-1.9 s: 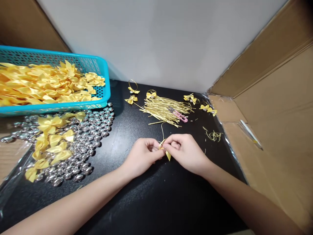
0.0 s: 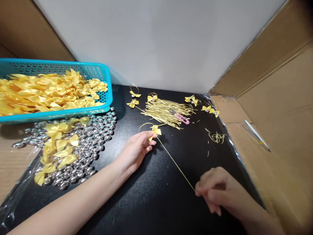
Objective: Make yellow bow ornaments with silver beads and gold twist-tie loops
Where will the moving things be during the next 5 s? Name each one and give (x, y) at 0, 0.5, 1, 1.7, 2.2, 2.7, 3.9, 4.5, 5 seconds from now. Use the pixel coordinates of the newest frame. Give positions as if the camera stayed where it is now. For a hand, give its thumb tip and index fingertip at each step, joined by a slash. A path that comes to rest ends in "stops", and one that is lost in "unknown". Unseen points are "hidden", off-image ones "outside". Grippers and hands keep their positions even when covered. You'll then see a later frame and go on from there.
yellow bow with gold loop: (155, 132) (159, 138) (166, 147) (172, 159) (177, 162) (173, 153) (173, 158) (173, 161) (172, 163)
needle with gold thread: (199, 193) (196, 152) (198, 138) (202, 133) (248, 111) (211, 118) (163, 53) (169, 104) (173, 157)
left hand: (155, 133)/(154, 135) (160, 137)/(156, 140) (169, 147)/(166, 152) (176, 159)/(168, 164) (177, 162)/(173, 165) (174, 155)/(170, 159) (172, 161)/(171, 163) (173, 161)/(173, 165) (174, 163)/(170, 166)
right hand: (205, 194)/(198, 193) (196, 150)/(193, 146) (198, 132)/(197, 135) (201, 125)/(202, 128) (251, 97)/(255, 92) (209, 108)/(213, 110) (165, 67)/(155, 62) (168, 108)/(166, 107) (177, 156)/(177, 161)

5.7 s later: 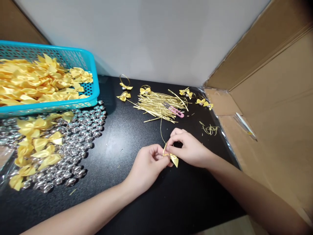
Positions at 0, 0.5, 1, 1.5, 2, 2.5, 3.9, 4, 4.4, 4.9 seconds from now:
yellow bow with gold loop: (170, 155) (169, 150) (166, 147) (159, 126) (163, 130) (173, 134) (172, 136) stops
needle with gold thread: (165, 148) (166, 159) (280, 160) (206, 180) (200, 167) (173, 161) (175, 149) (175, 148) (174, 148) (174, 144)
left hand: (171, 157)/(167, 162) (168, 153)/(165, 156) (165, 147)/(164, 150) (158, 127)/(155, 133) (161, 129)/(159, 134) (173, 134)/(168, 140) (173, 138)/(167, 143) stops
right hand: (167, 147)/(168, 153) (173, 158)/(170, 164) (281, 160)/(279, 181) (214, 176)/(213, 189) (202, 161)/(197, 167) (181, 161)/(174, 169) (182, 148)/(183, 160) (182, 147)/(183, 160) (180, 147)/(181, 158) (179, 145)/(181, 156)

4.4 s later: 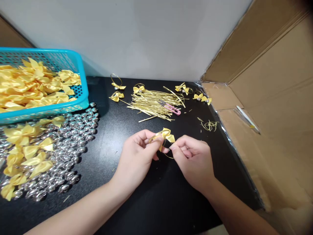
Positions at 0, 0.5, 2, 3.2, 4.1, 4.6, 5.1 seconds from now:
left hand: (165, 139)/(160, 145) (166, 139)/(163, 145) (166, 139)/(163, 145) (167, 141)/(163, 150) (167, 141)/(165, 145) stops
right hand: (175, 147)/(176, 159) (174, 144)/(176, 156) (179, 147)/(180, 159) (176, 145)/(182, 157) (176, 145)/(168, 146) (179, 148)/(172, 150) (172, 149)/(166, 150)

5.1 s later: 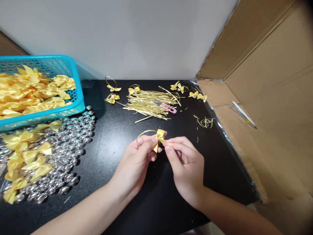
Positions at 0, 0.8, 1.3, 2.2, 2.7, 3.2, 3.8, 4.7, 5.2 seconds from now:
yellow bow with gold loop: (159, 138) (158, 137) (155, 136) (159, 139) (160, 140) (160, 141) (161, 142) (164, 144) (163, 143)
left hand: (161, 137)/(161, 145) (157, 137)/(159, 134) (155, 135)/(157, 136) (159, 139)/(158, 144) (159, 141)/(159, 146) (159, 141)/(159, 144) (160, 142)/(161, 149) (166, 144)/(164, 147) (167, 142)/(164, 147)
right hand: (167, 147)/(160, 148) (164, 145)/(158, 146) (164, 146)/(158, 148) (168, 146)/(164, 154) (168, 144)/(167, 152) (170, 144)/(169, 154) (165, 147)/(167, 153) (172, 148)/(174, 160) (171, 149)/(174, 161)

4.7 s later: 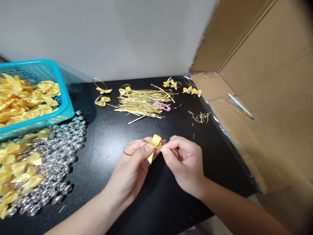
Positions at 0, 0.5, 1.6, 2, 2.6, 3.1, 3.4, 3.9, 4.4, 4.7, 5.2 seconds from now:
right hand: (164, 148)/(166, 161) (163, 149)/(167, 161) (166, 148)/(170, 161) (165, 148)/(166, 159) (159, 147)/(161, 151) (159, 146)/(161, 153) (160, 145)/(163, 153) (160, 144)/(163, 152) (161, 145)/(165, 152) (164, 145)/(168, 152) (164, 147)/(170, 154)

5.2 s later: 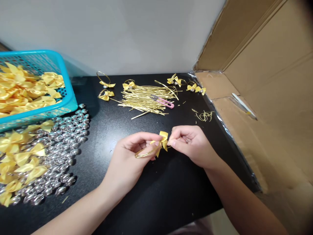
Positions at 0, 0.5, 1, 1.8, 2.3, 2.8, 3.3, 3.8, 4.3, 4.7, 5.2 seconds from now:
yellow bow with gold loop: (162, 142) (164, 144) (166, 145) (167, 146) (163, 142) (160, 141) (157, 138) (157, 138) (152, 135) (149, 132) (154, 137)
needle with gold thread: (167, 143) (170, 144) (171, 146) (172, 146) (169, 139) (165, 140) (159, 143) (160, 143) (163, 144) (172, 150) (175, 130)
left hand: (162, 145)/(161, 142) (162, 148)/(155, 148) (162, 149)/(159, 149) (165, 148)/(159, 147) (164, 146)/(157, 144) (161, 143)/(155, 143) (160, 144)/(154, 140) (160, 145)/(158, 143) (154, 135)/(150, 134) (154, 134)/(154, 133) (155, 138)/(153, 133)
right hand: (169, 143)/(174, 149) (172, 144)/(177, 152) (175, 145)/(180, 154) (173, 146)/(179, 154) (168, 141)/(171, 144) (164, 140)/(165, 144) (162, 142)/(158, 142) (163, 140)/(160, 143) (170, 145)/(168, 153) (178, 145)/(176, 152) (180, 126)/(181, 127)

